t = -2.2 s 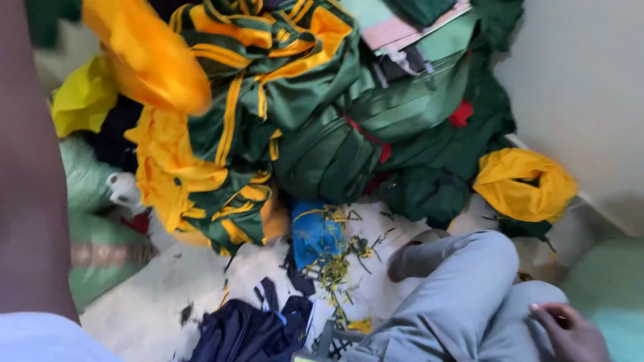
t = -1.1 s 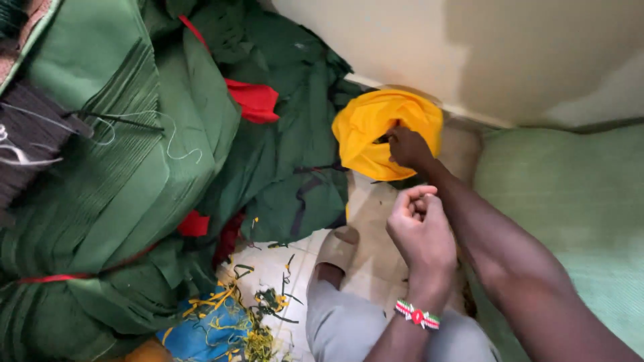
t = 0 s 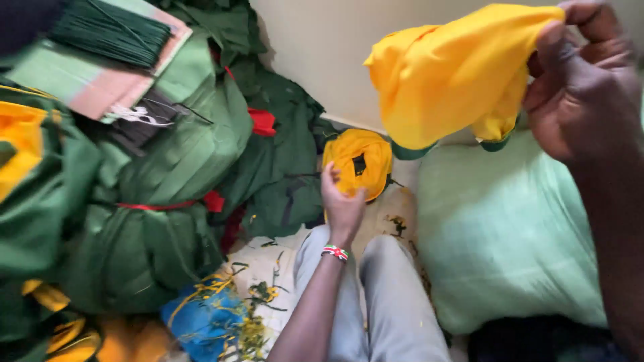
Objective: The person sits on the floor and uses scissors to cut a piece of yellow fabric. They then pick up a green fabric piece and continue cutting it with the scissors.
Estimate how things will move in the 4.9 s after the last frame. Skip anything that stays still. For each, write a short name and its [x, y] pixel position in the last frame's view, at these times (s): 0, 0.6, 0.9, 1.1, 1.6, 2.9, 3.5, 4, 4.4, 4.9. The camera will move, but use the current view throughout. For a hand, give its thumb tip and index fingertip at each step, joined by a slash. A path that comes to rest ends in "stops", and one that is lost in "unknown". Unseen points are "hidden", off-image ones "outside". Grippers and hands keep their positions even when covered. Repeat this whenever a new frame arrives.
yellow and green fabric piece: [458, 75] [392, 188] [395, 177] [413, 167] [476, 158] [409, 202] [473, 239] [391, 219] [398, 222] [386, 219]
large black-handled scissors: hidden [397, 290] [397, 290] [397, 290] [397, 290] [397, 290] [397, 290] [397, 290] [399, 292] [436, 255]
left hand: [364, 189]/[335, 165] [377, 151]/[375, 163] [375, 143]/[370, 154] [352, 134]/[353, 142] [437, 229]/[438, 212] [404, 181]/[416, 175] [367, 199]/[376, 199] [315, 223]/[318, 209] [363, 196]/[361, 194] [280, 203]/[279, 191]
right hand: [558, 29]/[559, 19] [434, 186]/[434, 160] [427, 211]/[417, 191] [484, 186]/[478, 166] [619, 56]/[610, 52] [438, 195]/[466, 175] [609, 240]/[609, 212] [442, 296]/[437, 289] [447, 340]/[439, 310] [485, 293]/[467, 272]

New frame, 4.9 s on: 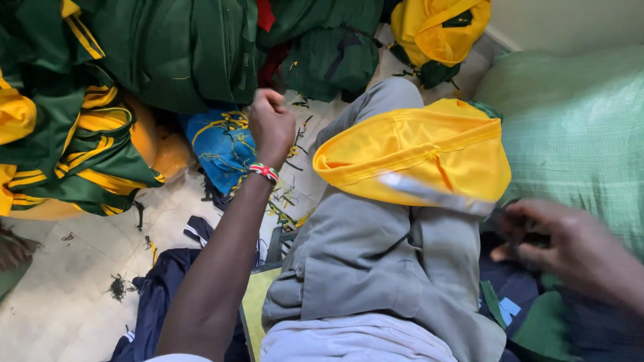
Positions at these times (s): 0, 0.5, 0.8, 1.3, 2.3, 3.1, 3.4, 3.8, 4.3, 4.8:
yellow and green fabric piece: [418, 153] [421, 156] [424, 155] [418, 153] [427, 149] [418, 146] [420, 143] [423, 142] [428, 144] [429, 145]
large black-handled scissors: [473, 206] [475, 152] [466, 143] [448, 134] [595, 153] [442, 147] [441, 146] [442, 147] [450, 176] [448, 169]
left hand: [284, 113]/[285, 96] [374, 113]/[379, 112] [364, 109]/[368, 106] [362, 112]/[364, 109] [300, 105]/[296, 103] [345, 134]/[351, 133] [358, 142]/[369, 117] [358, 132]/[361, 131] [356, 131]/[359, 130] [346, 128]/[351, 117]
right hand: [522, 256]/[506, 230] [487, 206]/[527, 186] [480, 196]/[532, 174] [487, 178]/[525, 160] [522, 226]/[542, 218] [442, 194]/[469, 195] [441, 192]/[468, 195] [442, 194]/[470, 197] [491, 220]/[510, 208] [469, 218]/[502, 204]

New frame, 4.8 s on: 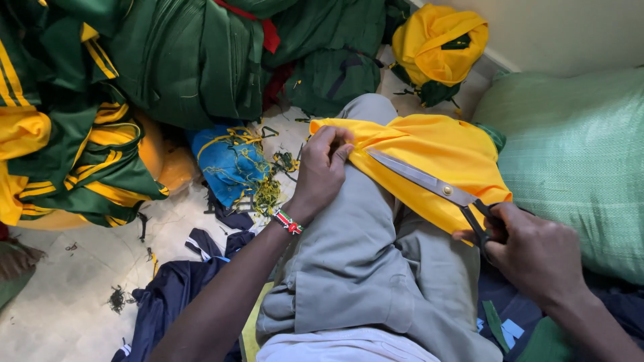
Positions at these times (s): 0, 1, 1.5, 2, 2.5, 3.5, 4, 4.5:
yellow and green fabric piece: [428, 166] [426, 162] [425, 163] [427, 160] [425, 152] [432, 156] [431, 148] [434, 152]
large black-handled scissors: [447, 190] [441, 191] [449, 191] [417, 199] [401, 187] [421, 199] [458, 182] [464, 190]
left hand: [348, 149]/[353, 139] [352, 152]/[359, 144] [349, 149]/[352, 139] [347, 149]/[349, 137] [348, 146]/[352, 135] [353, 133]/[354, 139] [381, 134]/[388, 131] [390, 139]/[395, 135]
right hand: [467, 238]/[500, 225] [448, 233]/[465, 237] [465, 233]/[477, 241] [458, 236]/[475, 253] [440, 221]/[441, 230] [460, 237]/[468, 253] [448, 240]/[493, 228] [453, 247]/[496, 237]

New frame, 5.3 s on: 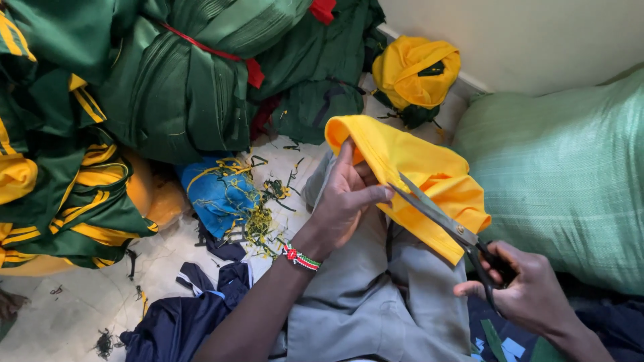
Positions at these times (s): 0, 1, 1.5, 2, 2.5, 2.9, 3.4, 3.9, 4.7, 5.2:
yellow and green fabric piece: [413, 179] [431, 186] [436, 187] [421, 170] [444, 161] [545, 92] [385, 175] [379, 187] [378, 183] [378, 180]
large black-handled scissors: [460, 231] [467, 254] [471, 252] [474, 157] [563, 68] outside [457, 193] [480, 176] [453, 245] [438, 231]
left hand: [388, 196]/[374, 132] [422, 223]/[420, 182] [416, 226]/[418, 177] [436, 212]/[440, 205] [396, 136]/[390, 93] [418, 24]/[428, 4] [322, 178]/[321, 173] [402, 220]/[397, 221] [390, 226]/[384, 199] [391, 229]/[382, 202]
right hand: [457, 296]/[489, 279] [464, 323]/[497, 303] [465, 315]/[499, 294] [434, 203]/[468, 209] [517, 131]/[528, 127] outside [441, 253]/[447, 248] [449, 240]/[460, 237] [456, 317]/[491, 294] [441, 300]/[482, 276]

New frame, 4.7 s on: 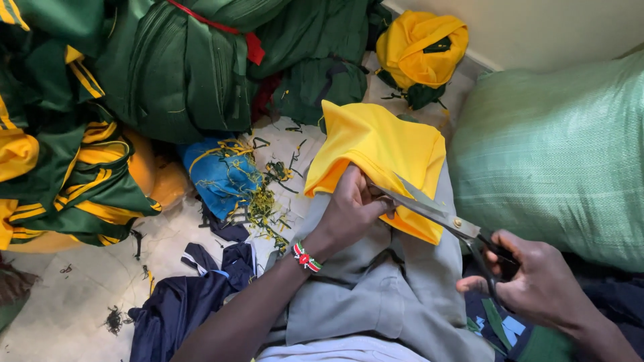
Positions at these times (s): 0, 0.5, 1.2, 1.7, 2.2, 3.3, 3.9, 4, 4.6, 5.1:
large black-handled scissors: [458, 223] [443, 210] [444, 216] [444, 220] [439, 216] [428, 214] [441, 218] [438, 217] stops
left hand: [394, 203]/[388, 176] [395, 207]/[386, 180] [396, 205]/[387, 179] [386, 192]/[380, 167] [392, 199]/[385, 172] [381, 190]/[377, 163] [402, 206]/[390, 178] [404, 208]/[390, 181] [378, 181]/[379, 165] [395, 201]/[388, 174]
right hand: [461, 294]/[496, 271] [445, 277]/[488, 252] [451, 288]/[488, 269] [444, 291]/[485, 269] [439, 292]/[480, 268] [425, 284]/[465, 265] [439, 285]/[481, 272] [435, 286]/[477, 272] [433, 281]/[468, 274] [428, 288]/[465, 272]

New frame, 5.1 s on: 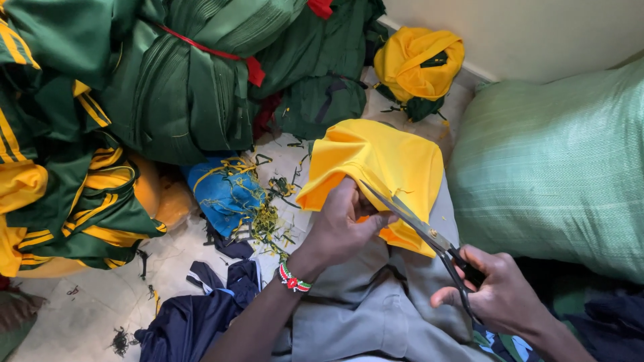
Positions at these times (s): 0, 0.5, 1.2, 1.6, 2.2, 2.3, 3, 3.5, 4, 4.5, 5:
large black-handled scissors: [433, 235] [469, 242] [470, 245] [464, 238] [454, 229] [452, 229] [449, 229] [448, 231] [444, 225] [444, 229] [433, 223]
left hand: [392, 220]/[384, 193] [440, 240]/[430, 218] [427, 204]/[429, 197] [403, 183]/[408, 183] [406, 209]/[401, 177] [403, 211]/[399, 178] [405, 213]/[398, 179] [403, 216]/[397, 180] [408, 221]/[398, 192] [388, 197]/[390, 179] [386, 215]/[382, 179]
right hand: [429, 306]/[466, 289] [459, 313]/[501, 303] [462, 307]/[498, 303] [456, 301]/[492, 296] [450, 301]/[488, 280] [448, 299]/[488, 277] [450, 310]/[487, 277] [450, 308]/[492, 282] [440, 296]/[483, 278] [436, 293]/[476, 281] [427, 297]/[468, 272]

